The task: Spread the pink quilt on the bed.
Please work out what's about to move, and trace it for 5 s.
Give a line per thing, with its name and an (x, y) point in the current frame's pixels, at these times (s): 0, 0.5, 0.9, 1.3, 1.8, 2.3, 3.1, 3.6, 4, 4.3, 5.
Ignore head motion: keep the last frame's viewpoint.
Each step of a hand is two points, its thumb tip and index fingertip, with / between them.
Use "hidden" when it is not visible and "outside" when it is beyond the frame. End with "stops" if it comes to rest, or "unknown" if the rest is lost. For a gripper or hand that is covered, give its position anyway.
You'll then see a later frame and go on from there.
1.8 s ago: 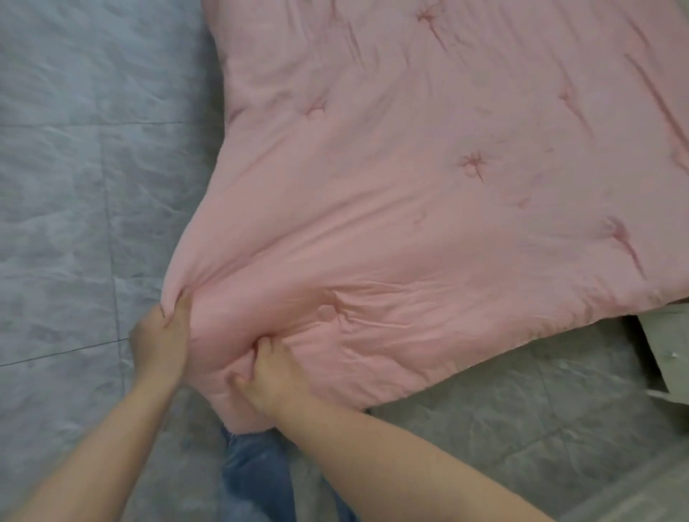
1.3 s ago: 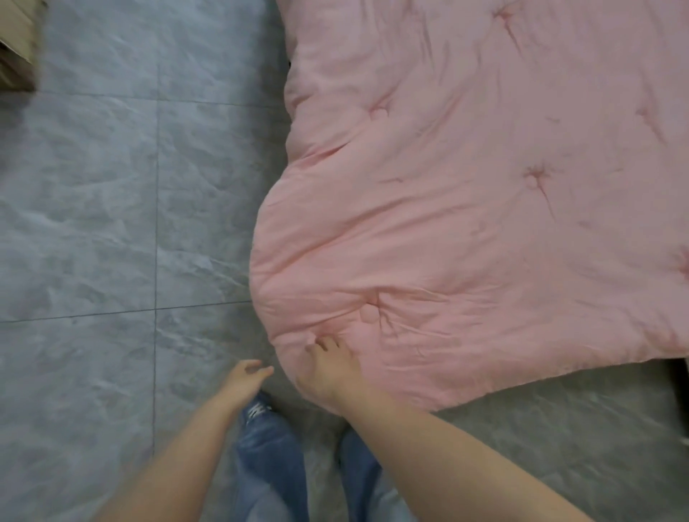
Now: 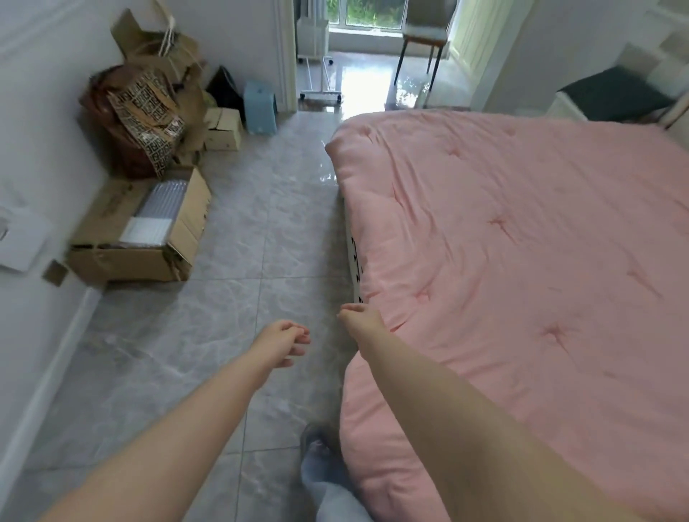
pink quilt: (522, 248) (522, 248) (522, 248) (522, 248) (522, 248) (463, 257) (501, 199) stops
left hand: (301, 329)/(310, 332) (302, 235)/(309, 241) (315, 188)/(317, 190) (347, 194)/(349, 199) (362, 212)/(360, 217) (356, 207)/(348, 217) (354, 163)/(356, 162) (305, 87)/(308, 92) (291, 66)/(295, 72) (307, 57)/(310, 64) (310, 46)/(311, 51)
right hand: (338, 318)/(339, 310) (349, 257)/(349, 253) (351, 228)/(358, 230) (353, 226)/(367, 232) (362, 251)/(389, 244) (349, 244)/(356, 245) (360, 199)/(369, 204) (318, 139)/(328, 143) (308, 111)/(318, 112) (323, 98)/(331, 100) (332, 76)/(339, 79)

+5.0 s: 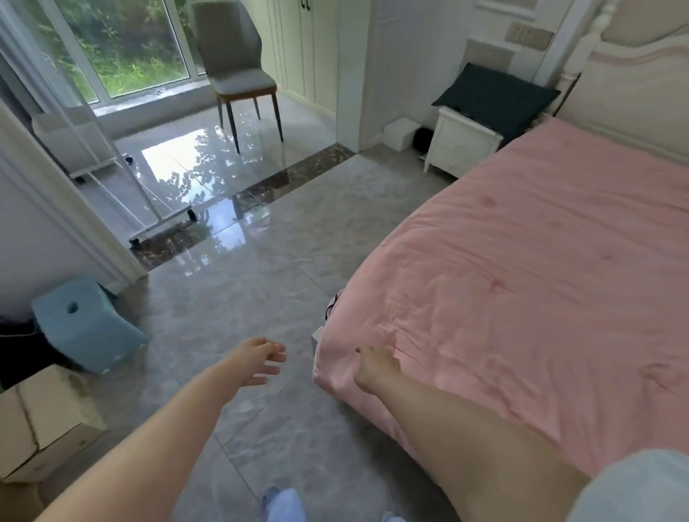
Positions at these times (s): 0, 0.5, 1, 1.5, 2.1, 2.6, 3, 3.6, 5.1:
pink quilt: (549, 296) (549, 296) (549, 296) (549, 296) (462, 266) (449, 258) (454, 275) (465, 274) (674, 390)
left hand: (278, 345)/(284, 351) (261, 270)/(266, 276) (297, 218)/(298, 225) (342, 244)/(341, 246) (361, 274)/(355, 273) (344, 248)/(340, 253) (345, 281)/(335, 287) (343, 272)/(338, 276) (388, 101)/(390, 106)
right hand: (360, 368)/(358, 347) (333, 316)/(338, 300) (333, 271)/(342, 267) (361, 281)/(375, 286) (344, 298)/(353, 302) (341, 265)/(337, 272) (335, 295)/(340, 302) (346, 284)/(347, 287) (403, 130)/(412, 130)

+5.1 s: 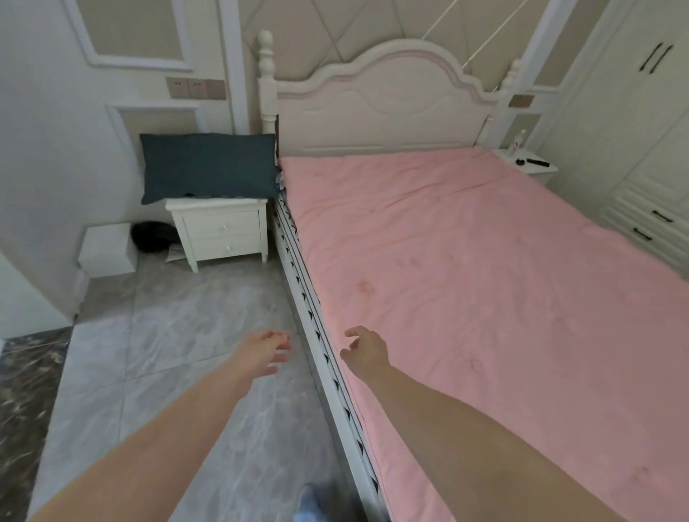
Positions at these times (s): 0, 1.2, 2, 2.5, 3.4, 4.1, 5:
pink quilt: (495, 291) (495, 291) (495, 291) (495, 291) (495, 291) (337, 149) (324, 144)
left hand: (285, 336)/(291, 337) (236, 165)/(238, 169) (269, 133)/(272, 134) (270, 123)/(273, 126) (301, 159)/(299, 152) (282, 152)/(284, 155) (283, 157)/(283, 160)
right hand: (346, 352)/(346, 337) (287, 201)/(293, 198) (305, 154)/(308, 159) (299, 148)/(305, 159) (294, 166)/(309, 176) (274, 170)/(276, 172) (274, 159)/(271, 163)

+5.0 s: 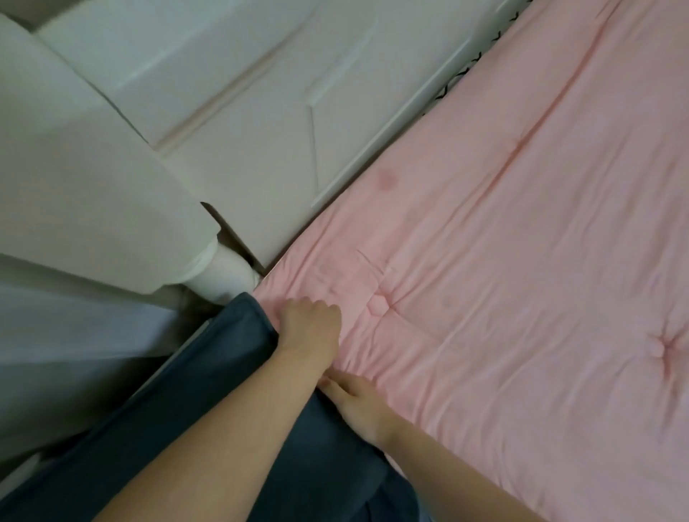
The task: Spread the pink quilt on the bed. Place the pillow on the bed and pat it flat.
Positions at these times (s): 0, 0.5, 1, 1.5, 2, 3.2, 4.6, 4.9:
pink quilt: (527, 280) outside stops
dark teal pillow: (215, 452) (215, 452) outside outside outside hidden outside (645, 357)
left hand: (323, 324)/(324, 325) (154, 429)/(109, 385) (40, 495)/(38, 475) outside outside unknown
right hand: (318, 376)/(305, 374) (273, 417)/(300, 375) (120, 457)/(88, 396) outside/(60, 479) outside unknown

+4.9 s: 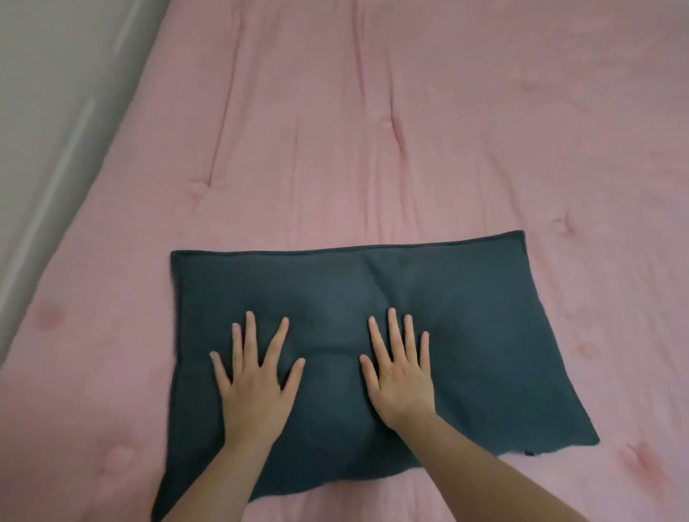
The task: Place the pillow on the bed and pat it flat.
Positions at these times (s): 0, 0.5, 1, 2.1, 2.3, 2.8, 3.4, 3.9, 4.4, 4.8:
dark teal pillow: (361, 355) (357, 352) (366, 365) (371, 373) (371, 363) (369, 366) (375, 374) (364, 366) (374, 372) (381, 371)
left hand: (300, 360)/(280, 321) (301, 355)/(279, 318) (304, 363)/(291, 325) (282, 354)/(273, 319) (231, 348)/(214, 316) (254, 367)/(224, 340) (289, 368)/(258, 337) (314, 380)/(291, 344) (315, 382)/(292, 346) (317, 387)/(293, 352)
right hand: (366, 354)/(377, 318) (314, 263)/(351, 206) (367, 342)/(378, 305) (330, 345)/(345, 303) (295, 306)/(302, 254) (317, 346)/(317, 304) (398, 338)/(407, 302) (421, 274)/(442, 238) (356, 338)/(372, 298) (344, 364)/(362, 321)

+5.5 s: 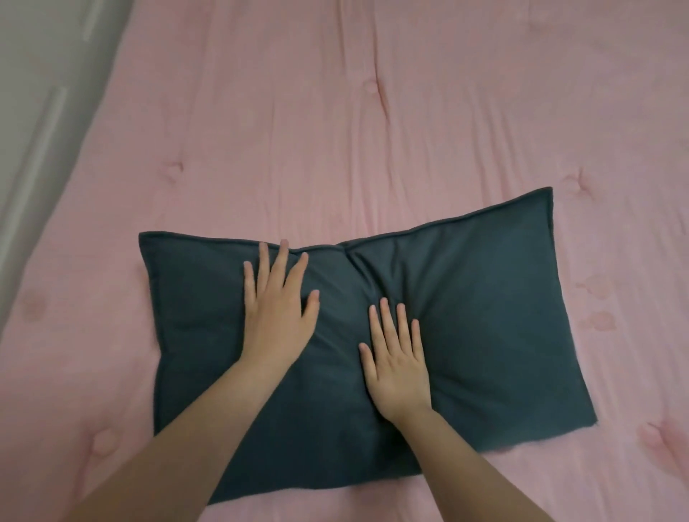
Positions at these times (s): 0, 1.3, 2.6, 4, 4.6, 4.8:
dark teal pillow: (361, 355) (372, 490) outside (50, 293) (75, 283) (42, 292)
left hand: (313, 289)/(302, 253) (231, 448)/(223, 397) unknown
right hand: (367, 343)/(379, 306) (455, 404)/(420, 374) (375, 197)/(266, 206) (115, 297)/(179, 286) (139, 289)/(215, 283) (142, 324)/(159, 267)

